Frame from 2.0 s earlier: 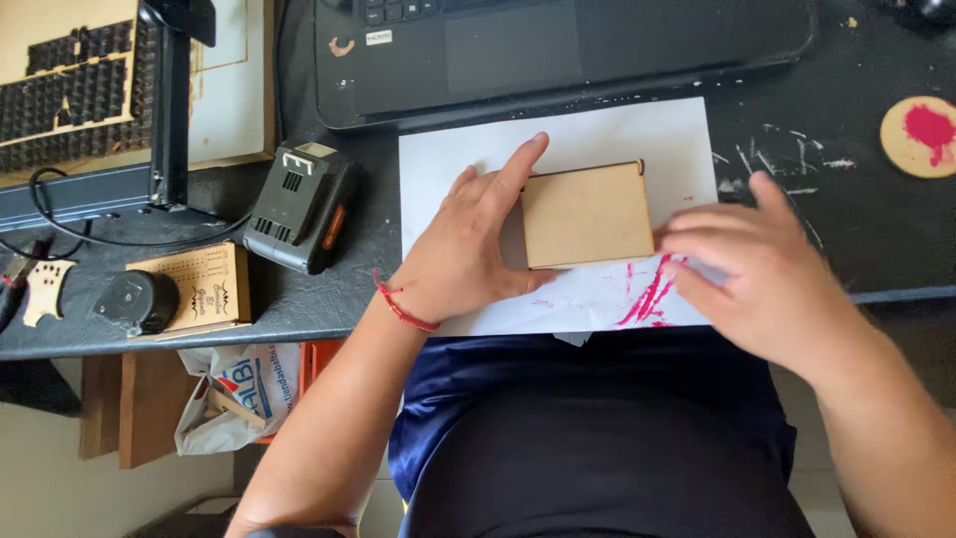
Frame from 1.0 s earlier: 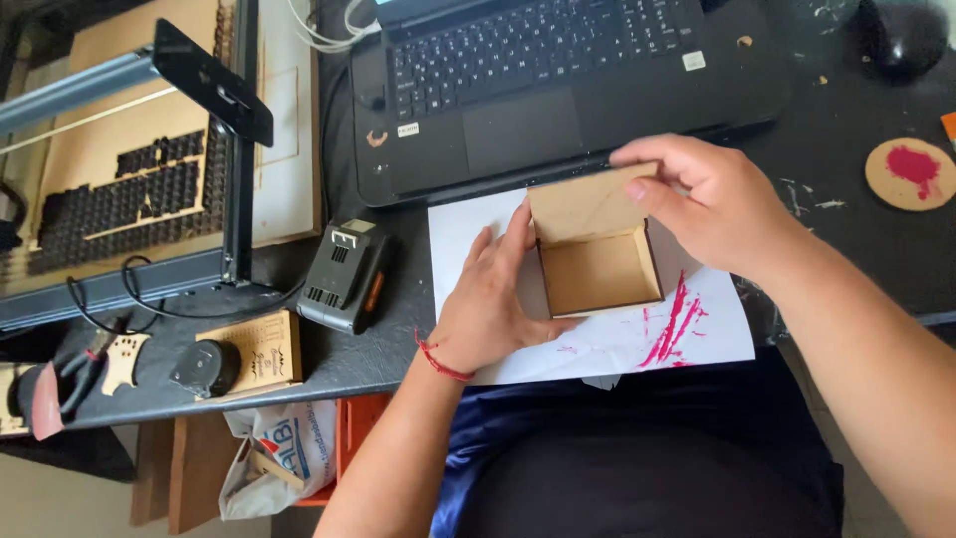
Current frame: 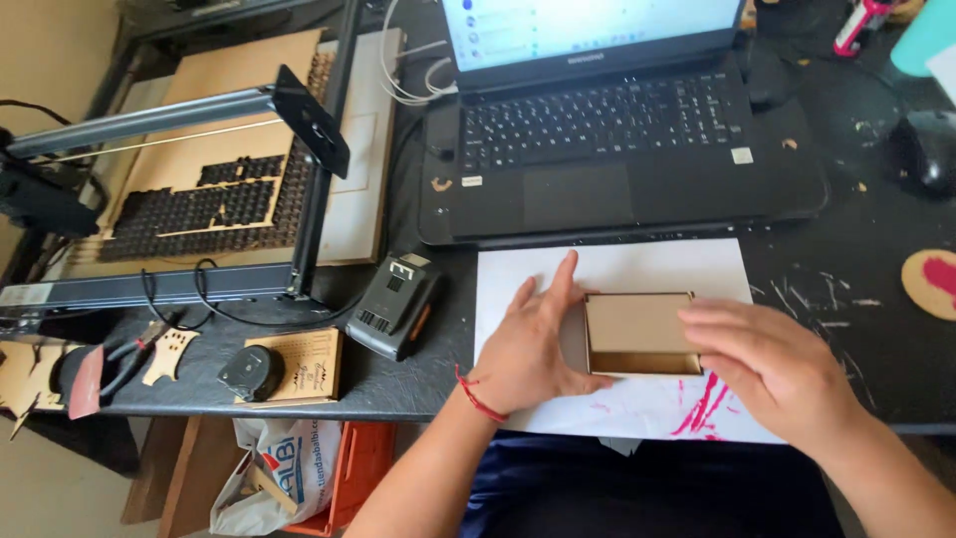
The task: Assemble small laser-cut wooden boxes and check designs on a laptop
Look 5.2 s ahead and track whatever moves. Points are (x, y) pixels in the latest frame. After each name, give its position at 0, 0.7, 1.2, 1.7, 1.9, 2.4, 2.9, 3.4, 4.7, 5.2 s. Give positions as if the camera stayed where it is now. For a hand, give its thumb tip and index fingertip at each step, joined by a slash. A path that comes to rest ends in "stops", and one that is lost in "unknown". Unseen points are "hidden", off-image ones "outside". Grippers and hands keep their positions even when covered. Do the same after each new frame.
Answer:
left hand: (605, 395)/(570, 255) (604, 396)/(585, 265) (608, 391)/(602, 293) (627, 391)/(627, 293) (629, 388)/(630, 292) (616, 389)/(617, 291) (610, 380)/(562, 298) (599, 394)/(584, 340) (538, 183)/(528, 159) (541, 191)/(522, 163)
right hand: (695, 362)/(687, 335) (690, 379)/(679, 359) (686, 389)/(700, 314) (683, 384)/(693, 314) (682, 384)/(692, 316) (680, 384)/(687, 321) (687, 393)/(696, 319) (687, 415)/(669, 333) (889, 146)/(915, 101) unknown

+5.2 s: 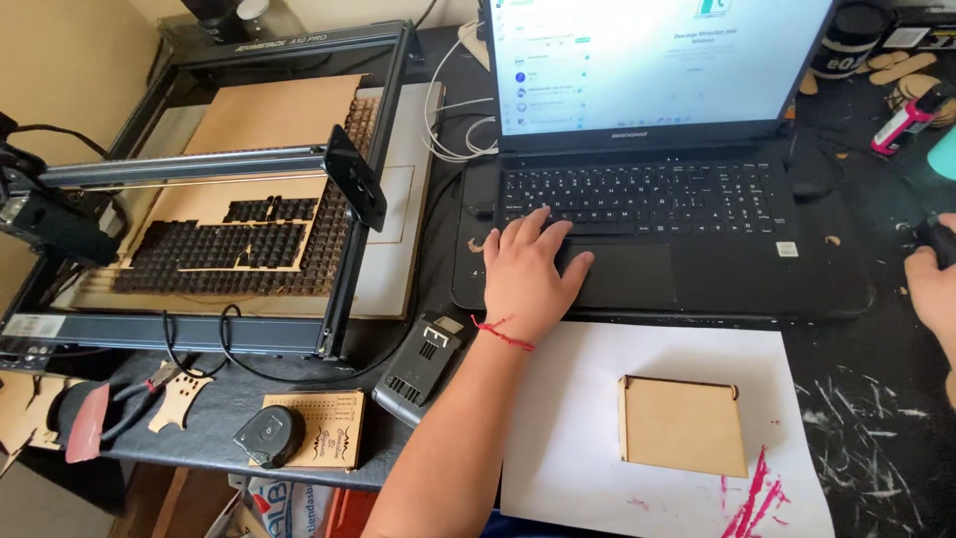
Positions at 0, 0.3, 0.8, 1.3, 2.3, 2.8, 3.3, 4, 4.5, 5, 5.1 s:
left hand: (585, 255)/(566, 225) (586, 254)/(566, 224) (586, 209)/(563, 181) (585, 209)/(569, 192) stops

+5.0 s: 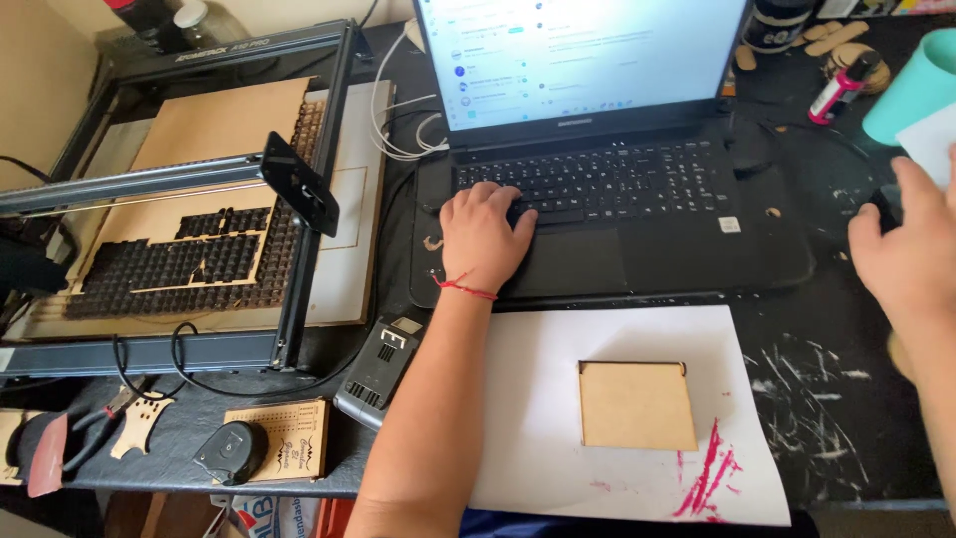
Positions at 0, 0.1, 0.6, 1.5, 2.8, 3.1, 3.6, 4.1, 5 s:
left hand: (531, 215)/(516, 195) (530, 214)/(516, 196) (551, 229)/(547, 209) (532, 219)/(527, 181) (532, 209)/(517, 187) (527, 208)/(508, 187) (542, 212)/(525, 188) (577, 225)/(559, 189) (529, 207)/(511, 185)
right hand: (866, 210)/(888, 163) (825, 197)/(826, 156) (613, 208)/(603, 178) (578, 199)/(580, 172) (592, 196)/(596, 168) (593, 196)/(594, 163) (607, 191)/(595, 159) (624, 195)/(605, 172) (606, 195)/(602, 172)

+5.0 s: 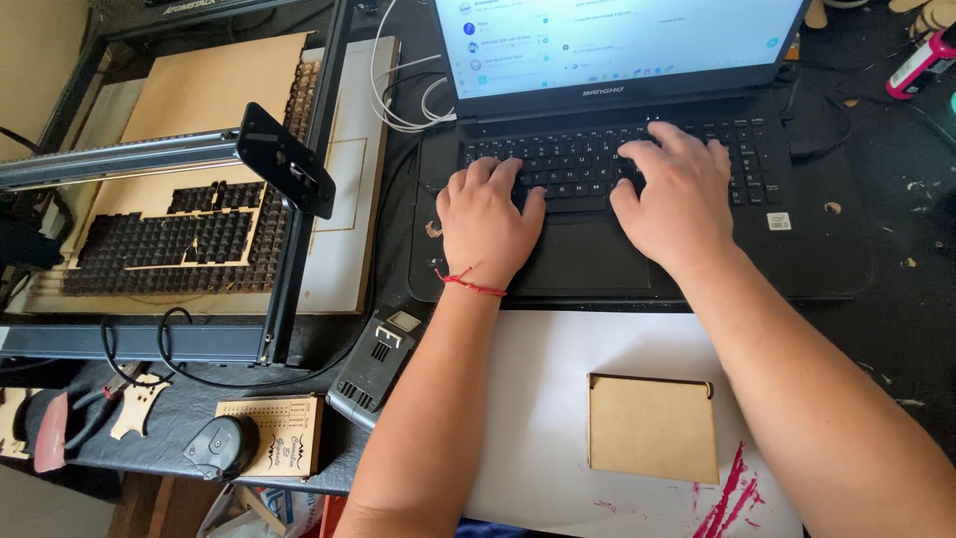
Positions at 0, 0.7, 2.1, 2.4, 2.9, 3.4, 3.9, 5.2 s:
left hand: (536, 193)/(517, 166) (547, 196)/(530, 168) (547, 192)/(533, 160) (544, 192)/(530, 162) (538, 203)/(542, 171) (548, 198)/(539, 150) (541, 190)/(526, 151) (544, 205)/(534, 183)
right hand: (625, 180)/(623, 152) (623, 180)/(625, 143) (637, 181)/(625, 175) (635, 182)/(621, 165) (617, 188)/(605, 167) (594, 198)/(591, 167) (590, 202)/(583, 193) outside

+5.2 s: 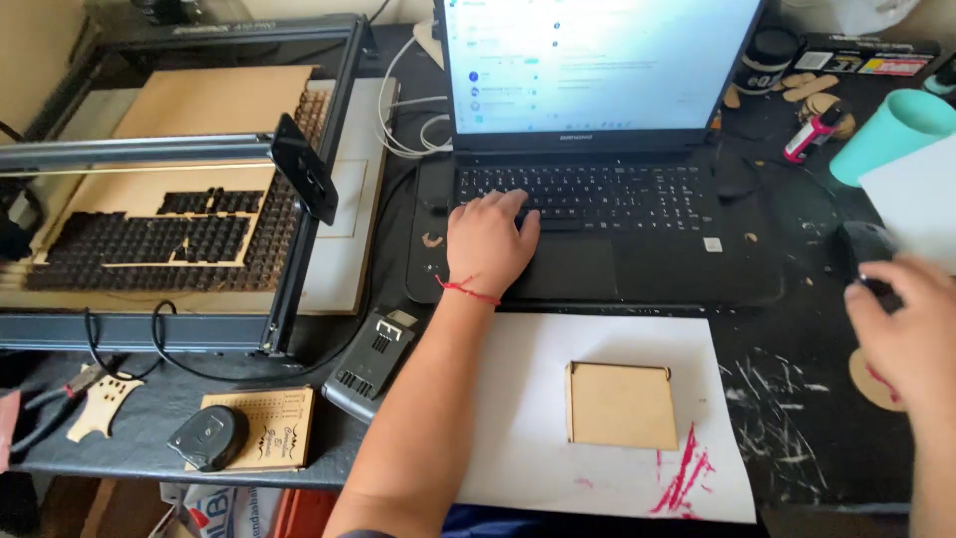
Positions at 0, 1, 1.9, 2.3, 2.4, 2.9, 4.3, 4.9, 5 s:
black computer mouse: (869, 260) (860, 248) (842, 244) stops
right hand: (850, 285)/(856, 266) (838, 246)/(858, 220) (824, 243)/(841, 221) (823, 242)/(842, 221) stops

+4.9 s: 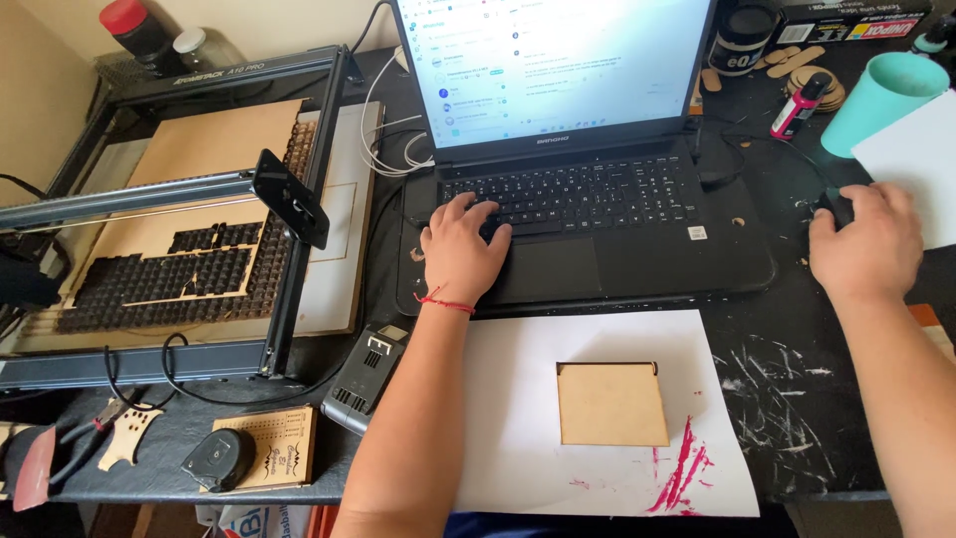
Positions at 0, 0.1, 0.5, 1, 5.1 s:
left hand: (504, 229)/(496, 208) (505, 229)/(496, 208) (504, 228)/(496, 209) (504, 229)/(497, 210) outside
right hand: (826, 214)/(844, 192) (826, 213)/(846, 192) (827, 213)/(846, 193) (819, 213)/(836, 193) (814, 215)/(822, 191)

